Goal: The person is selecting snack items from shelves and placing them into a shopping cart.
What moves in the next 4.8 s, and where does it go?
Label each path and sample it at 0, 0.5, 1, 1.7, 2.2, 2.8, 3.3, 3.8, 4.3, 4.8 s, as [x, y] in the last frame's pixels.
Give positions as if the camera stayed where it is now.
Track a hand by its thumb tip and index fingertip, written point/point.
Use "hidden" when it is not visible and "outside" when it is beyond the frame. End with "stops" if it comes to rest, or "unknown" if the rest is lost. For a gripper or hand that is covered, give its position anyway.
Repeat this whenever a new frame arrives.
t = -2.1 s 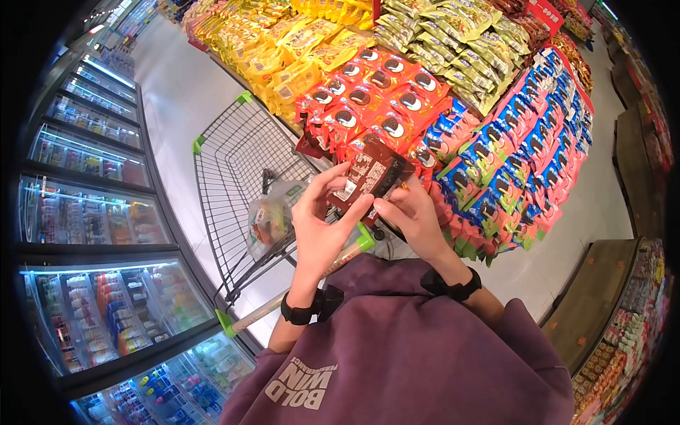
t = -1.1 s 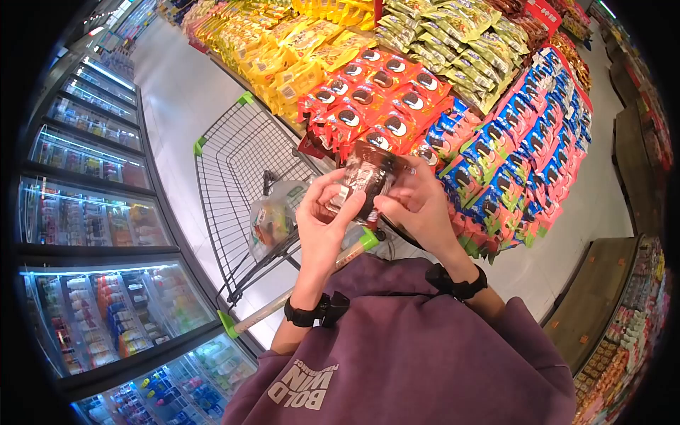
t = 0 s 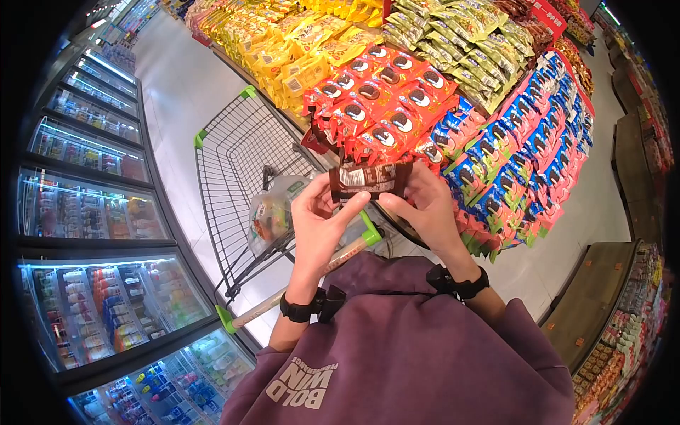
brown cookie packet: [370, 181] [381, 182] [389, 183] [409, 190] [432, 179] [486, 162] [482, 167] [469, 183] [508, 193] [592, 110]
left hand: [364, 194]/[355, 173] [368, 193]/[365, 177] [352, 171]/[355, 177] [399, 201]/[398, 178] [404, 196]/[424, 185] [449, 166]/[447, 147] [470, 175]/[469, 155] [458, 186]/[460, 166] [497, 204]/[499, 185] [581, 95]/[575, 97]
right hand: [384, 196]/[387, 176] [409, 176]/[403, 171] [416, 171]/[414, 174] [420, 198]/[423, 175] [445, 184]/[448, 158] [501, 171]/[500, 157] [481, 201]/[509, 168] [473, 207]/[495, 178] [535, 209]/[535, 208] [604, 124]/[603, 117]

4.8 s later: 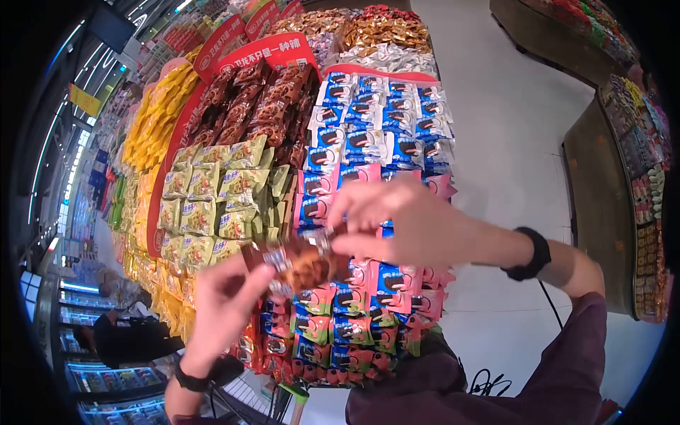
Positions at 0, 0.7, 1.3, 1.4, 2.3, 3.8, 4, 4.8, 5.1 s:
brown cookie packet: [297, 263] [274, 86] [276, 88] [277, 86] [282, 94] hidden hidden hidden hidden
left hand: [268, 267]/[277, 259] [252, 93]/[249, 90] [265, 82]/[265, 73] [268, 86]/[269, 78] [259, 94]/[257, 86] outside/[291, 420] outside/[291, 421] outside/[314, 419] outside/[321, 424]
right hand: [338, 245]/[337, 226] [287, 78]/[290, 80] [280, 79]/[284, 61] [280, 90]/[278, 74] [331, 98]/[327, 92] [321, 416]/[308, 413] [316, 417]/[300, 414] [326, 422]/[314, 418] outside/[323, 421]

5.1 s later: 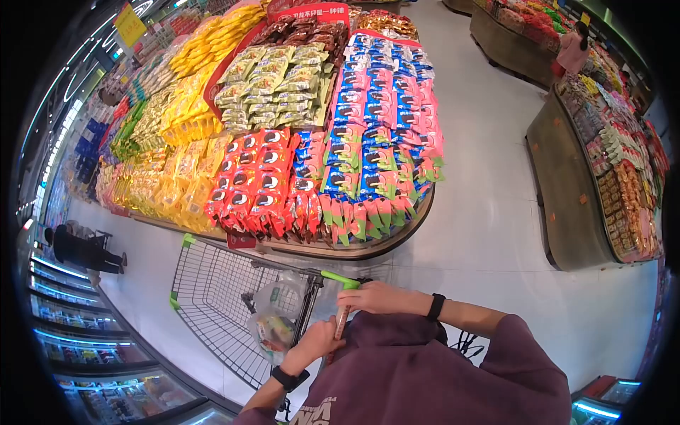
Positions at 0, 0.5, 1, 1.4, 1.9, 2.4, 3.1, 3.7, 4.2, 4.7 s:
wire shopping cart with green corners: [253, 308] [270, 317] [310, 344] [342, 367] [337, 392] [309, 408] outside outside outside outside
left hand: [345, 343]/[332, 328] [364, 348]/[352, 333] [402, 360]/[386, 355] [411, 397]/[403, 394] outside outside outside outside outside outside
right hand: [354, 310]/[341, 303] [377, 319]/[364, 310] [411, 327]/[398, 321] [437, 346]/[431, 340] [457, 376]/[454, 372] [434, 418]/[433, 420] outside outside outside outside

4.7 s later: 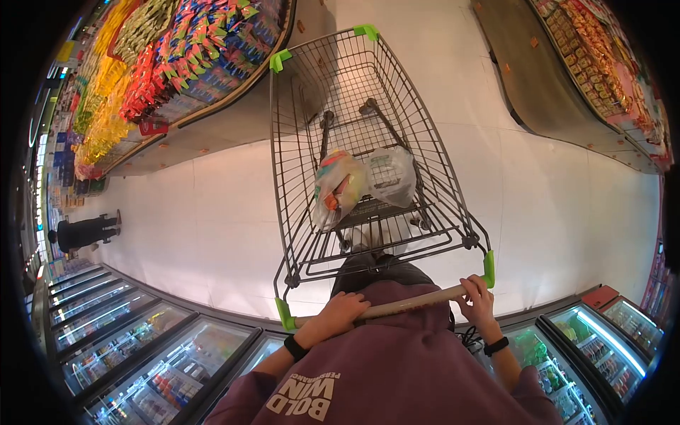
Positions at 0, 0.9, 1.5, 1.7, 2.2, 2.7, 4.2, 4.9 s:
wire shopping cart with green corners: [363, 159] [353, 161] [345, 158] [350, 104] [347, 82] [314, 110] stops
empty clear plastic bag with green logo: [390, 176] [390, 176] [390, 176] [390, 176] [402, 127] [302, 116] [277, 209] [233, 160]
left hand: [357, 323]/[366, 310] [324, 309]/[326, 300] [315, 285]/[299, 279] [311, 247]/[296, 244] [316, 221]/[305, 219] [206, 177]/[192, 149] [196, 277]/[197, 254] [163, 241]/[171, 232]
right hand: [455, 298]/[461, 282] [424, 319]/[435, 305] [402, 326]/[415, 310] [402, 256]/[413, 245] [419, 107]/[423, 103] [279, 65]/[292, 68] [293, 272]/[287, 268] [153, 205]/[178, 169]

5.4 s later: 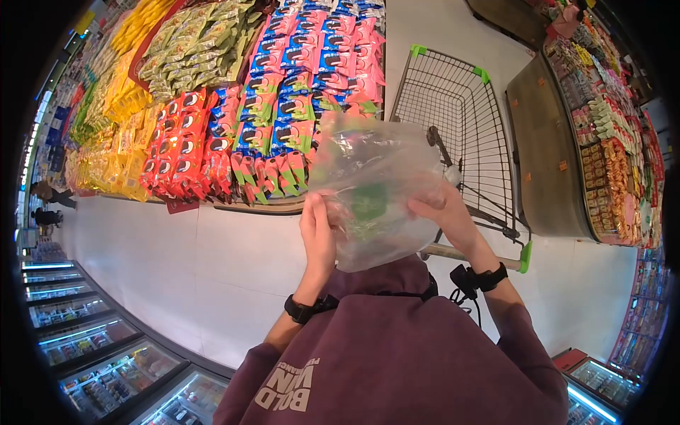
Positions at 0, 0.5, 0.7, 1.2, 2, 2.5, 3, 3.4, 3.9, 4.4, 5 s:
empty clear plastic bag with green logo: [377, 193] [390, 199] [383, 193] [385, 189] [362, 203] [346, 189] [359, 238] [355, 223] [343, 208] [349, 233] [351, 234]
left hand: [322, 196]/[330, 191] [358, 237]/[342, 202] [342, 205]/[314, 172] [342, 191]/[333, 149] [347, 232]/[356, 225] [312, 204]/[322, 190] [313, 230]/[321, 231] [308, 239]/[319, 245] [351, 228]/[345, 209] [313, 239]/[333, 229] [305, 219]/[316, 200]
right hand: [418, 192]/[413, 176] [447, 175]/[439, 172] [430, 200]/[428, 184] [446, 201]/[440, 202] [381, 234]/[372, 184] [359, 198]/[357, 187] [383, 211]/[369, 198] [372, 220]/[363, 199] [347, 195]/[364, 148] [367, 219]/[355, 209] [363, 231]/[361, 219]

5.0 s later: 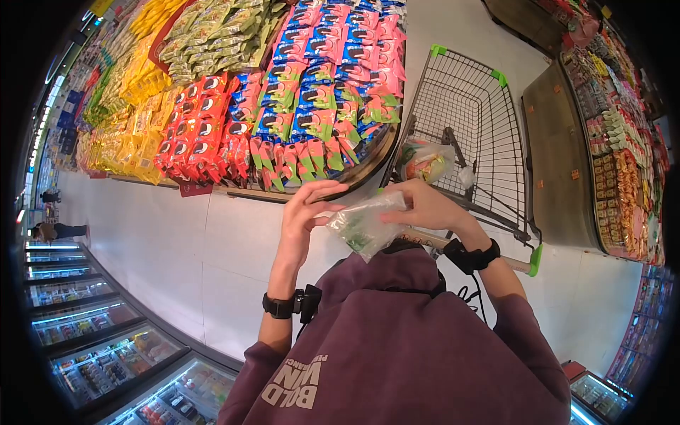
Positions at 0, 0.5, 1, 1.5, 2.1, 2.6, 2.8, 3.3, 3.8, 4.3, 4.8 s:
wire shopping cart with green corners: [461, 147] [461, 147] [461, 147] [461, 147] [474, 128] [457, 118] [449, 127] stops
empty clear plastic bag with green logo: [368, 223] [350, 199] [364, 210] [378, 207] [477, 162] [467, 155] [461, 172] [466, 152] stops
left hand: [324, 203]/[336, 186] [338, 201]/[339, 191] [331, 222]/[350, 218] [366, 213]/[356, 200] [422, 214]/[415, 208] [417, 220]/[410, 210] [417, 223]/[410, 212] stops
right hand: [381, 220]/[379, 208] [359, 200]/[354, 193] [373, 204]/[366, 195] [384, 220]/[378, 209] [486, 154]/[485, 149] [467, 162]/[465, 155] [451, 179]/[453, 176] [450, 147]/[448, 151] [418, 155]/[414, 148] stops

